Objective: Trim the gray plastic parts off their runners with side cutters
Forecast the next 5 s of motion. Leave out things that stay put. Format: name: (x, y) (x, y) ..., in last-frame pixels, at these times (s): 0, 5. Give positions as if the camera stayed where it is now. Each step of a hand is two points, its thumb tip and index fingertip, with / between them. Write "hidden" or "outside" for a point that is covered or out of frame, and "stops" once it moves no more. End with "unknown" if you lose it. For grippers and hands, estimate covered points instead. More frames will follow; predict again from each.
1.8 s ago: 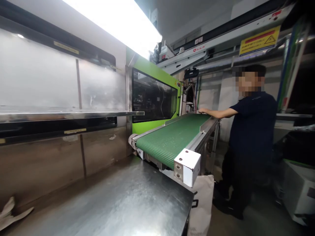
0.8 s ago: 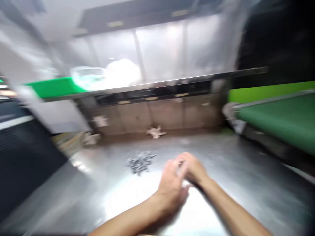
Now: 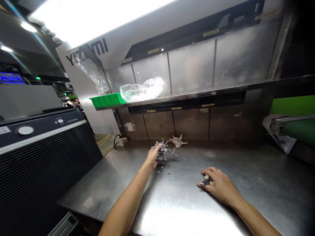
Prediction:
side cutters with cream handles: (207, 181) (213, 184)
pile of gray plastic runners: (161, 154) (167, 164)

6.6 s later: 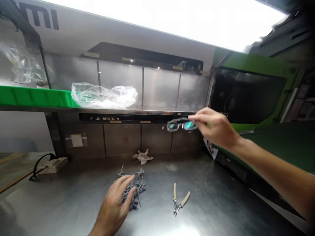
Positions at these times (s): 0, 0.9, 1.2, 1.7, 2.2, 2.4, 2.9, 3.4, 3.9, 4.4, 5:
side cutters with cream handles: (179, 204) (179, 204) (176, 203) (182, 198) (189, 192) (188, 192) (194, 185) (194, 185) (193, 186) (192, 182) (198, 187)
pile of gray plastic runners: (133, 191) (133, 191) (140, 183) (172, 175) stops
black-framed eyeglasses: (181, 125) (170, 107) stops
cluster of small gray plastic pieces: hidden hidden hidden (146, 189) (150, 191) (154, 191) (164, 191) (163, 193) stops
left hand: (133, 191)/(134, 178) (136, 212)/(123, 177) (145, 196)/(136, 170) (185, 184)/(175, 168) (157, 192)/(143, 182) (169, 185)/(162, 177) (164, 198)/(162, 181) (169, 199)/(167, 186) (154, 197)/(155, 197) (119, 200)/(115, 207) (173, 203)/(169, 186)
right hand: (194, 122)/(187, 119) (167, 164)/(165, 159) (169, 201)/(168, 196) (184, 185)/(183, 188) (191, 200)/(184, 190) (190, 196)/(186, 190) (193, 188)/(192, 184) (192, 188)/(191, 184) (191, 187)/(190, 184) (187, 186)/(185, 180) (176, 195)/(176, 197)

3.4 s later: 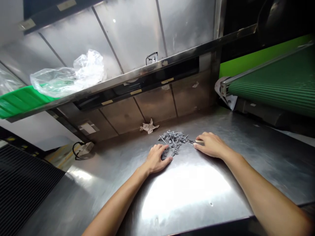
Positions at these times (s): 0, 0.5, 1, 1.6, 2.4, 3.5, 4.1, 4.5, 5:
side cutters with cream handles: (198, 142) (196, 143) (192, 140) (199, 144) (197, 143) (187, 176) stops
single gray plastic runner: hidden hidden hidden hidden (174, 155) (182, 160) stops
left hand: (171, 158)/(169, 147) (157, 158)/(159, 158) (128, 165)/(128, 169) (171, 162)/(168, 149) (165, 161)/(170, 160) (169, 165)/(171, 165) stops
right hand: (195, 145)/(196, 141) (195, 145)/(196, 141) (189, 144)/(188, 139) (174, 155)/(175, 156) (198, 150)/(202, 143) (190, 179)/(185, 170) (189, 179)/(184, 169) stops

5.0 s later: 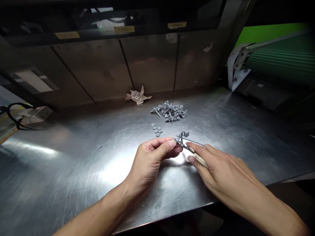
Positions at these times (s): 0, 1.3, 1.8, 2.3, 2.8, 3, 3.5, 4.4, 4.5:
side cutters with cream handles: (194, 154) (214, 131) (205, 133) (198, 144) (203, 165) (202, 164) (199, 162) stops
single gray plastic runner: (185, 137) (198, 136) (191, 138) (186, 144) (184, 142) (185, 142) (185, 142) (187, 144) (187, 144)
left hand: (177, 141)/(177, 141) (172, 140)/(174, 143) (171, 145)/(173, 143) (184, 151)/(181, 149) (178, 146)/(178, 143) (179, 146)/(178, 143) (179, 145)/(179, 143) stops
right hand: (193, 159)/(184, 146) (204, 137)/(204, 133) (196, 139)/(199, 145) (189, 149)/(195, 157) (200, 171)/(206, 183) (197, 167)/(204, 181) (197, 165)/(198, 172) (197, 166)/(197, 171) (196, 166)/(195, 170)

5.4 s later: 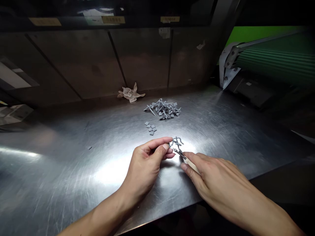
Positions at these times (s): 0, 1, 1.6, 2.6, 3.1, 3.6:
side cutters with cream handles: (187, 160) (180, 141) (202, 130) (195, 138) (195, 136) (193, 136)
single gray plastic runner: (177, 142) (179, 145) (197, 112) stops
small gray plastic part: hidden (165, 141) (164, 142) (170, 141) (172, 141) (172, 143)
left hand: (170, 143)/(172, 139) (164, 140)/(164, 137) (164, 136)/(169, 138) (169, 138)/(173, 137) (170, 137)/(172, 144) (170, 140)/(172, 148)
right hand: (185, 164)/(186, 169) (176, 153)/(182, 154) (190, 134)/(189, 131) (175, 146)/(172, 142) (176, 144)/(173, 144) (175, 143)/(173, 150)

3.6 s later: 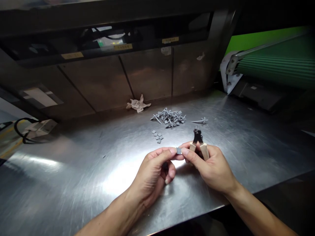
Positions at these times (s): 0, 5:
left hand: (176, 148)/(179, 155) (172, 132)/(169, 129)

